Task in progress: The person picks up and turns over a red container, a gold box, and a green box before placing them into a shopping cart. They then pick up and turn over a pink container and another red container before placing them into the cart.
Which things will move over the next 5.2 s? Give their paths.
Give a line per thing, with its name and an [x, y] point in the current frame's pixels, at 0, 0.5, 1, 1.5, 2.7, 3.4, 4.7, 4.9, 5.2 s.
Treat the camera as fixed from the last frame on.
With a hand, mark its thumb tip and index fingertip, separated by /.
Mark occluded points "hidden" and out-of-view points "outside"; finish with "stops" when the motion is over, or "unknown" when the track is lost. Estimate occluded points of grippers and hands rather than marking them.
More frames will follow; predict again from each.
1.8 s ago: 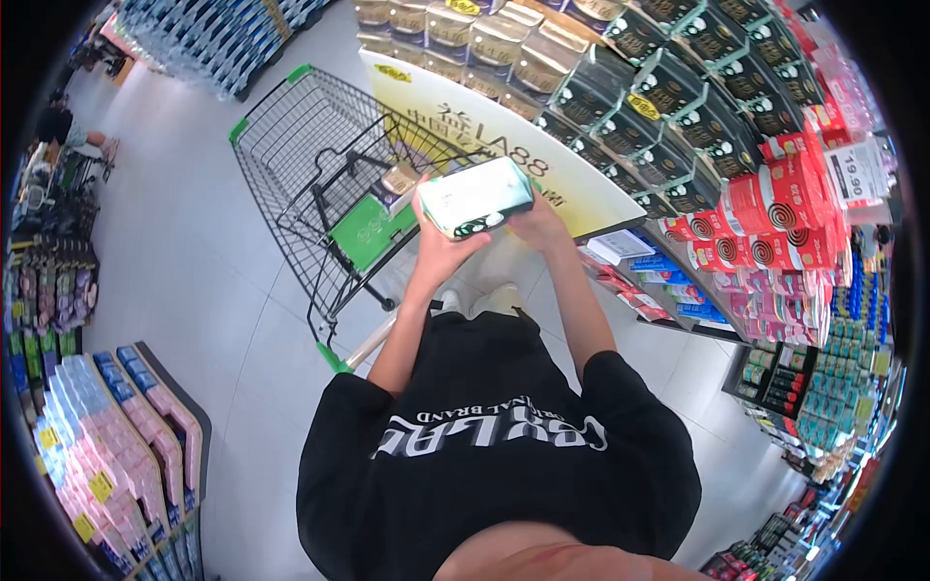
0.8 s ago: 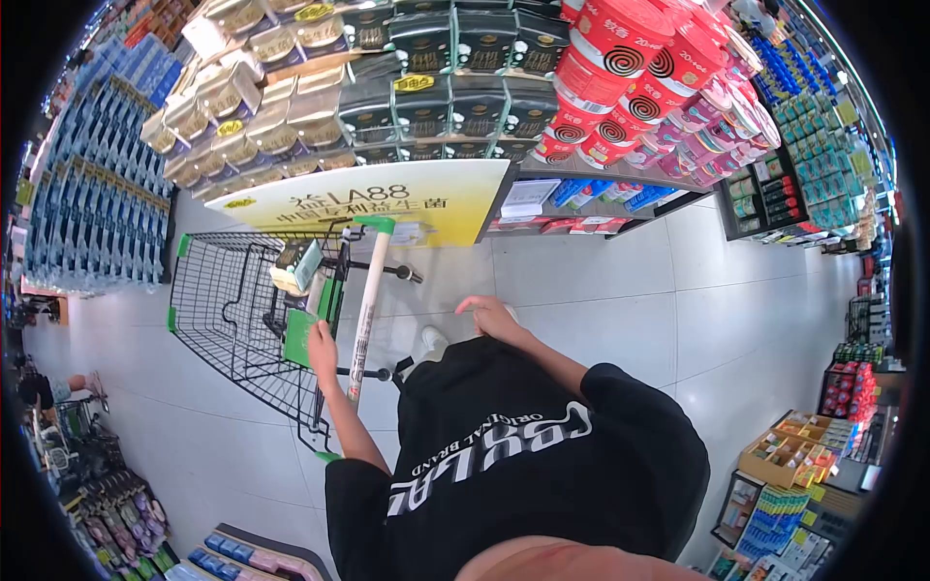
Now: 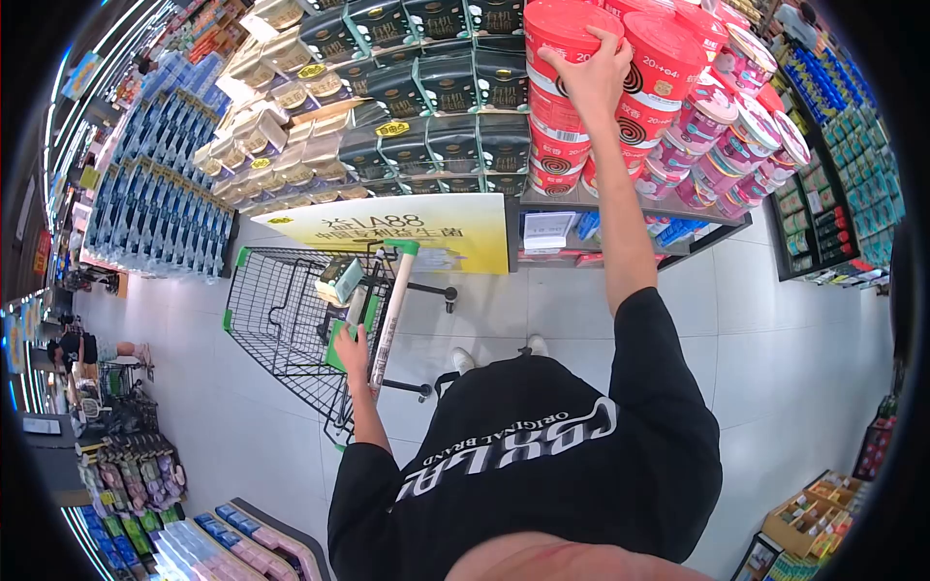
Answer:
shopping cart with green trim: [317, 327] [313, 328] [313, 328] [313, 328] [333, 314] [332, 317] [323, 316] stops
red mosquito coil tub: [573, 52] [493, 191] [429, 270] [311, 351] [329, 356] stops
pink tub with white lid: [785, 147] [785, 147] [785, 147] [785, 147] [785, 147] [785, 147] [790, 162] [792, 162] [792, 203]
left hand: [359, 327]/[347, 324] [481, 247]/[425, 206] [366, 335]/[389, 284] [295, 380]/[299, 366] [399, 304]/[398, 310] [399, 303]/[398, 311] [400, 300]/[399, 308] [401, 300]/[396, 310] [426, 296]/[407, 285]
right hand: [544, 53]/[597, 29] [569, 160]/[528, 150] [463, 255]/[446, 228] [371, 336]/[360, 324] [782, 169]/[806, 158] [784, 151]/[800, 148] [801, 162]/[799, 186] [807, 164]/[796, 168] [812, 223]/[795, 218]

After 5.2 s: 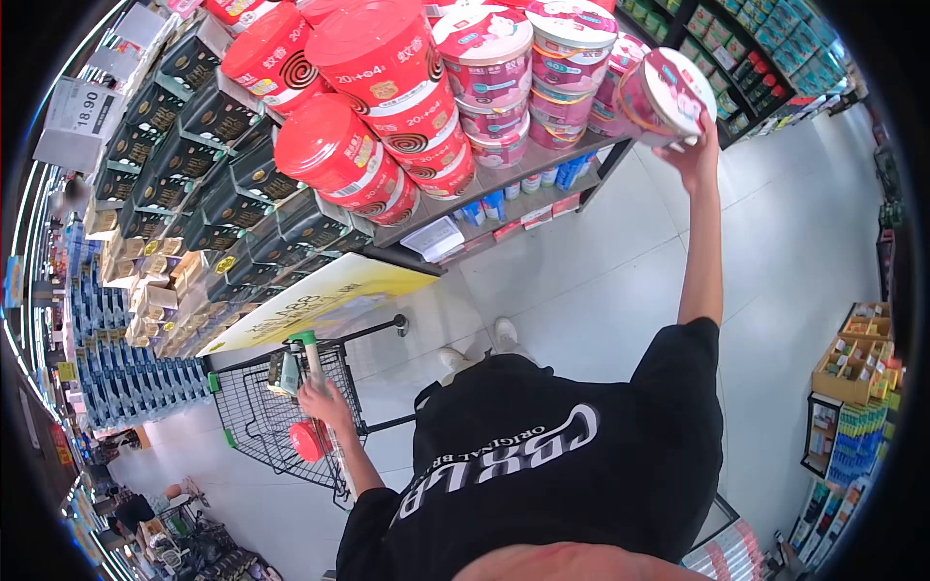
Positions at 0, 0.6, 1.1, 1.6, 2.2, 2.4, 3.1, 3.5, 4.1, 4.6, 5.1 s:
shopping cart with green trim: [283, 410] [283, 410] [283, 410] [283, 410] [269, 417] [264, 417] [244, 428] [228, 444] [225, 454] [216, 459] [216, 459]
dark green box: [283, 372] [283, 372] [283, 372] [283, 372] [283, 372] [283, 372] [283, 372] [283, 372] [242, 415] [236, 418] [168, 306]
gold box: [313, 380] [313, 380] [313, 380] [313, 380] [313, 380] [313, 380] [313, 380] [313, 380] [313, 380] [313, 380] [270, 408]
pink tub with white lid: [664, 99] [525, 305] [389, 400] [319, 444] [247, 472] stops
left hand: [327, 381]/[309, 378] [485, 333]/[466, 298] [338, 450]/[337, 428] [288, 491]/[289, 485] [312, 463]/[314, 462] [304, 464]/[308, 464] [274, 476]/[280, 475] [238, 437]/[235, 439] [226, 426]/[234, 421] [224, 450]/[202, 450] [253, 425]/[239, 423]
right hand: [705, 112]/[683, 110] [561, 281]/[531, 286] [364, 415]/[351, 382] [285, 475]/[274, 454] [304, 427]/[312, 420] [299, 429]/[305, 421] [254, 437]/[261, 428] [255, 443]/[252, 444] [263, 453]/[257, 459] [215, 441]/[213, 419] [158, 357]/[131, 340]

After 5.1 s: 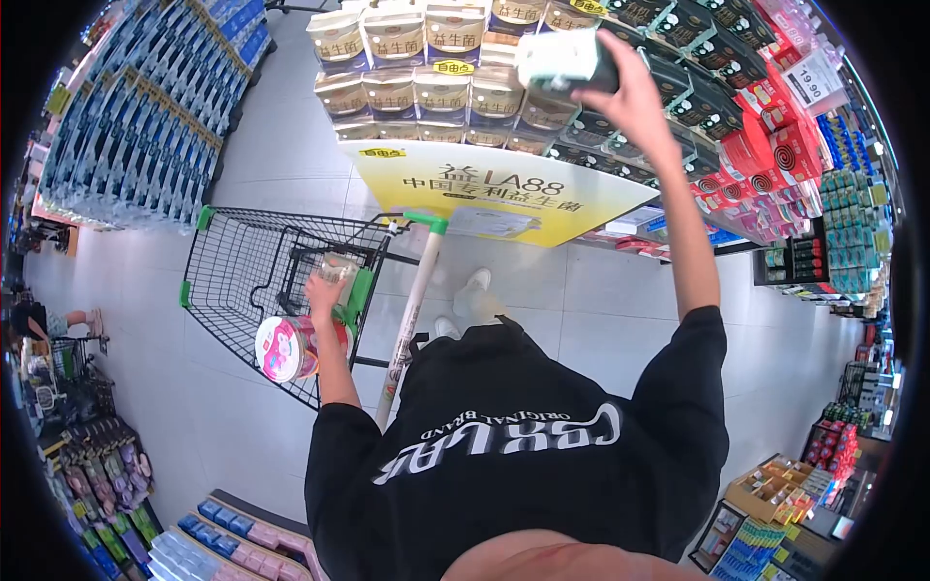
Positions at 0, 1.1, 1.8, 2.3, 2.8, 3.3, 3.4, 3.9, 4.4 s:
dark green box: [567, 62] [602, 73] [602, 73] [602, 73] [602, 73] [602, 73] [602, 73] hidden hidden
gold box: [337, 275] [476, 254] [567, 13] hidden hidden hidden hidden hidden hidden
pink tub with white lid: [286, 349] [286, 349] [286, 349] [286, 347] [309, 360] [367, 380] [387, 380] [563, 372] [670, 419]
left hand: [344, 284]/[312, 271] [495, 296]/[502, 285] [386, 305]/[363, 285] [278, 343]/[255, 361] [294, 384]/[304, 367] [305, 360]/[327, 340] [316, 360]/[341, 343] [549, 357]/[547, 332] [692, 387]/[682, 390]
right hand: [579, 90]/[598, 33] [469, 203]/[445, 220] [549, 33]/[572, 4] [466, 121]/[468, 101] [396, 309]/[396, 292] [390, 396]/[370, 348] [416, 390]/[398, 342] [569, 330]/[538, 336] [686, 425]/[674, 409]

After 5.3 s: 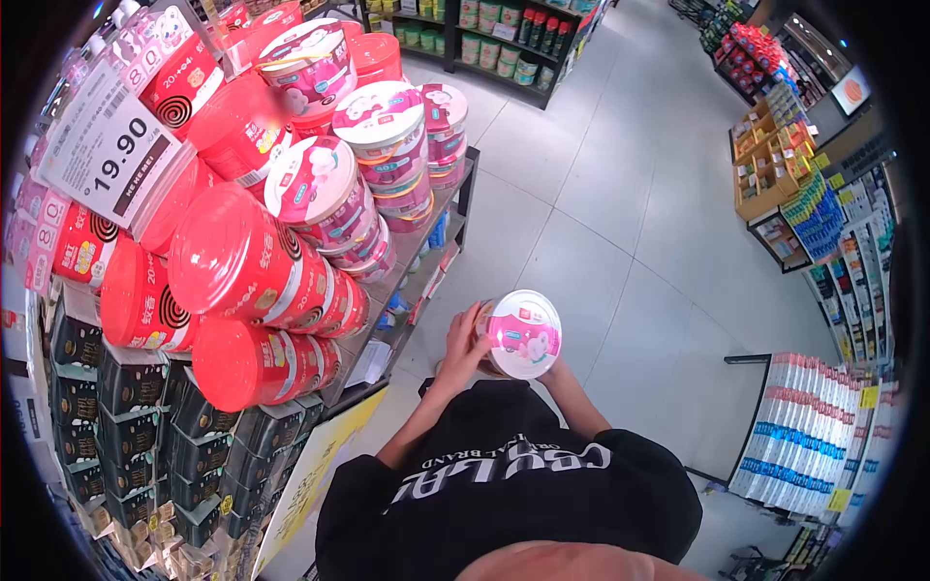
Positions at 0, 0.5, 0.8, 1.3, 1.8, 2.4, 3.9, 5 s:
pink tub with white lid: [520, 334] [535, 141] [451, 64] [428, 72] [428, 74] [428, 74] hidden hidden
left hand: [490, 336]/[475, 305] [540, 190]/[484, 135] [493, 106]/[434, 99] [487, 125]/[435, 116] [508, 304]/[481, 305] [517, 491]/[504, 500] outside outside
right hand: [543, 324]/[515, 323] [555, 136]/[530, 146] [480, 58]/[459, 69] [463, 103]/[448, 74] [476, 199]/[472, 188] [463, 449]/[461, 447] [383, 571]/[385, 565] outside

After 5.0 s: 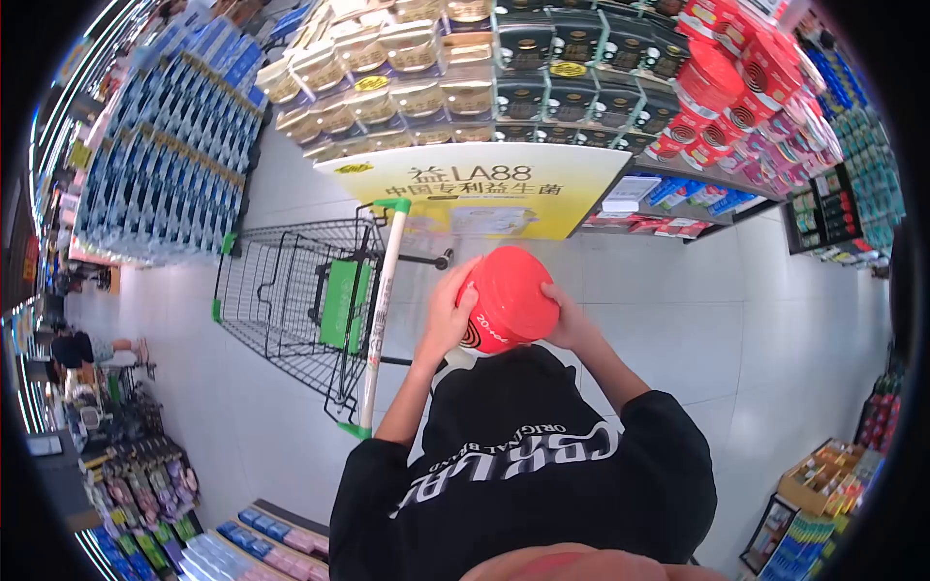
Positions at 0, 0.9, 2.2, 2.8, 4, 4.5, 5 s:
dark green box: [523, 42] [523, 42] [523, 42] [523, 42] [469, 18] [473, 239] [383, 294]
gold box: hidden hidden [448, 243] [357, 285] [356, 260] stops
red mosquito coil tub: [507, 299] [708, 62] stops
left hand: [475, 285]/[476, 257] [392, 324]/[379, 324] [449, 276]/[398, 232] [370, 301]/[327, 281] [390, 293]/[365, 274] [464, 272]/[450, 247] [407, 322]/[350, 287]
right hand: [548, 279]/[514, 282] [682, 61]/[675, 62] [439, 184]/[416, 211] [428, 305]/[422, 283] [456, 15]/outside [481, 184]/[446, 205] [397, 276]/[393, 271]

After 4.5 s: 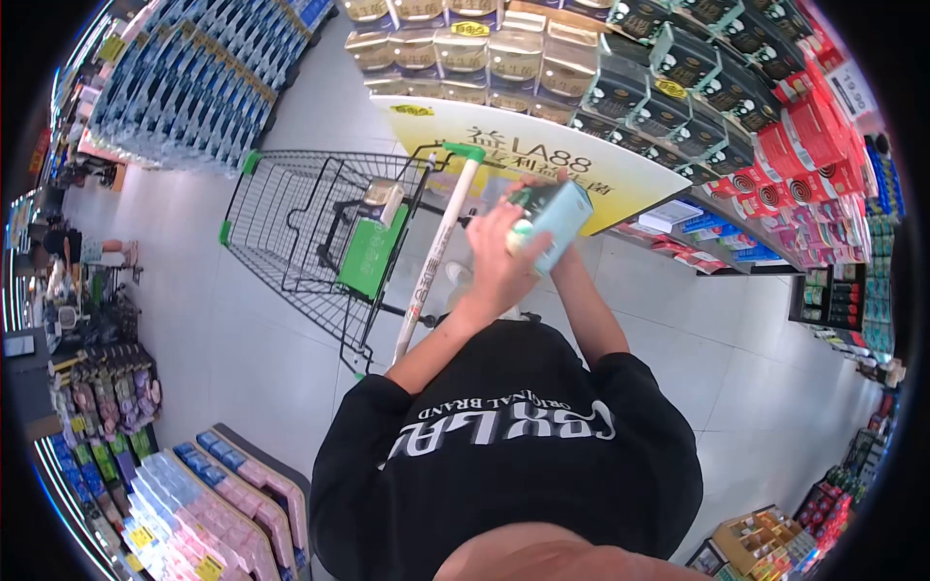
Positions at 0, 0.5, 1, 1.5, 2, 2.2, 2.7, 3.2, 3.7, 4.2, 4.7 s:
dark green box: [549, 224] [435, 253] [364, 190] stops
red mosquito coil tub: [792, 138] [792, 138] [792, 138] [792, 138] [815, 129] [816, 133] [831, 142] [631, 233] [507, 275] [348, 289] [352, 273]
left hand: [535, 255]/[540, 229] [454, 289]/[404, 238] [374, 211]/[360, 187] [426, 245]/[410, 231] [419, 249]/[416, 245] [419, 249]/[416, 246] [425, 248]/[411, 238] [638, 296]/[655, 260] [452, 323]/[451, 261] [317, 312]/[327, 296] [341, 280]/[333, 289]
right hand: [568, 171]/[533, 182] [456, 238]/[451, 231] [541, 262]/[526, 249] [705, 191]/[706, 179] [812, 125]/[835, 138] [810, 126]/[839, 147] [819, 138]/[846, 154] [650, 197]/[619, 171] [558, 262]/[527, 226] [492, 254]/[473, 242] [582, 311]/[569, 303]

